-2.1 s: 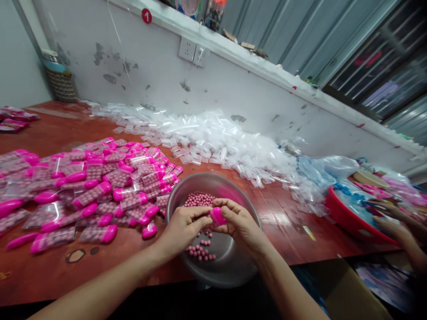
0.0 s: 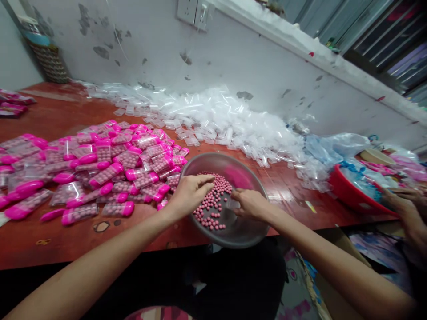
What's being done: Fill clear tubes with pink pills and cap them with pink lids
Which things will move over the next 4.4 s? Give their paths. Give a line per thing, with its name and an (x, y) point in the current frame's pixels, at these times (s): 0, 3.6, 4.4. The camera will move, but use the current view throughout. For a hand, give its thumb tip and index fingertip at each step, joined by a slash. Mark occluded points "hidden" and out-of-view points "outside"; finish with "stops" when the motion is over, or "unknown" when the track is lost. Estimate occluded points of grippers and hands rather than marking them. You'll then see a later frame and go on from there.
clear plastic tube: (230, 202) hidden (220, 198)
pink lid: hidden (258, 200) (221, 208)
right hand: (235, 209)/(232, 200) (264, 205)/(261, 200) (224, 208)/(225, 196)

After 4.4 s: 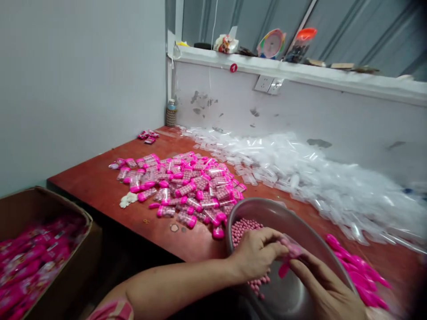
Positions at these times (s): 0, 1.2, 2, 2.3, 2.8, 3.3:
clear plastic tube: (288, 246) (287, 256) (293, 260) (276, 225) hidden hidden
pink lid: (288, 260) (298, 260) (308, 268) (289, 227) hidden hidden
clear plastic tube: hidden hidden hidden hidden (282, 209) (318, 220)
left hand: (291, 249)/(295, 246) (290, 257)/(300, 263) (297, 265)/(311, 262) (278, 225)/(279, 216) (245, 193)/(240, 186) (306, 229)/(307, 209)
right hand: (292, 261)/(293, 249) (308, 275)/(299, 252) (313, 262)/(299, 253) (324, 232)/(306, 224) (296, 218)/(289, 210) (336, 230)/(326, 219)

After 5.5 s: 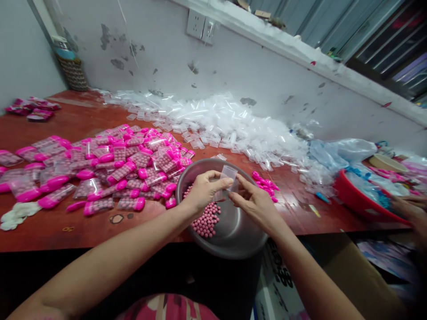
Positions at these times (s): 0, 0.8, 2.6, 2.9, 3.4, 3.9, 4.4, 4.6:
clear plastic tube: (228, 176) (193, 163) (232, 195) (231, 193) (228, 198) (222, 197) (225, 207) (224, 204)
pink lid: hidden hidden hidden hidden (237, 187) (230, 188) (233, 202) (232, 203)
left hand: (233, 178)/(229, 178) (197, 166)/(195, 166) (236, 195)/(236, 191) (224, 177)/(232, 189) (234, 199)/(236, 198) (226, 198)/(232, 197) (230, 210)/(232, 213) (228, 205)/(232, 206)
right hand: (233, 193)/(233, 172) (217, 198)/(215, 196) (273, 202)/(271, 201) (279, 201)/(279, 204) (240, 201)/(236, 192) (231, 201)/(230, 195) (233, 209)/(226, 179) (235, 207)/(222, 186)

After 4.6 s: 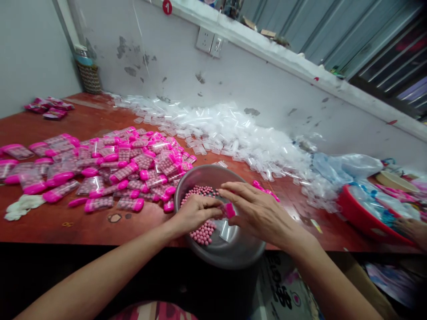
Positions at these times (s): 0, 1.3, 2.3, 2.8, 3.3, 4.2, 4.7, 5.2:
clear plastic tube: hidden (217, 221) (223, 204) (222, 205) (204, 205) (221, 198) stops
left hand: (225, 212)/(230, 213) (190, 158)/(188, 144) (223, 200)/(223, 202) (205, 190)/(209, 188) (202, 187)/(206, 184) (223, 197)/(223, 192) (220, 198)/(221, 195) (225, 198)/(227, 198)
right hand: (232, 214)/(221, 192) (220, 225)/(219, 214) (227, 210)/(222, 196) (233, 211)/(229, 210) (207, 215)/(203, 207) (285, 202)/(279, 201) (265, 206)/(262, 201) (268, 198)/(260, 190)

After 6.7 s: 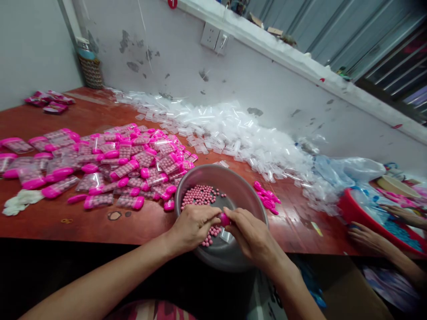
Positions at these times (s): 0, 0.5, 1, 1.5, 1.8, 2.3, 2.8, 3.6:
clear plastic tube: (217, 219) (213, 208) (217, 215) (209, 193) hidden hidden hidden hidden
pink lid: (225, 219) (224, 203) (226, 214) (219, 188) hidden hidden hidden hidden
clear plastic tube: (226, 236) (226, 236) (226, 236) (226, 236) (227, 233) (227, 223) (224, 218) (218, 205)
left hand: (222, 219)/(229, 221) (220, 204)/(227, 200) (223, 214)/(232, 205) (212, 188)/(214, 181) (179, 151)/(176, 133) (204, 195)/(207, 186) (202, 194)/(207, 187) (222, 211)/(227, 210)
right hand: (229, 228)/(220, 212) (251, 212)/(241, 203) (228, 209)/(224, 206) (235, 192)/(223, 192) (224, 226)/(235, 224) (235, 227)/(229, 218) (202, 229)/(199, 223) (224, 212)/(223, 197)

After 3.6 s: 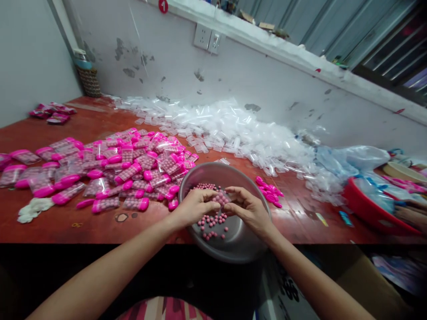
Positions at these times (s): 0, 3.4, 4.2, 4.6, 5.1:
clear plastic tube: (221, 200) hidden (242, 210) (225, 191) hidden
pink lid: hidden hidden (247, 213) (230, 192) hidden

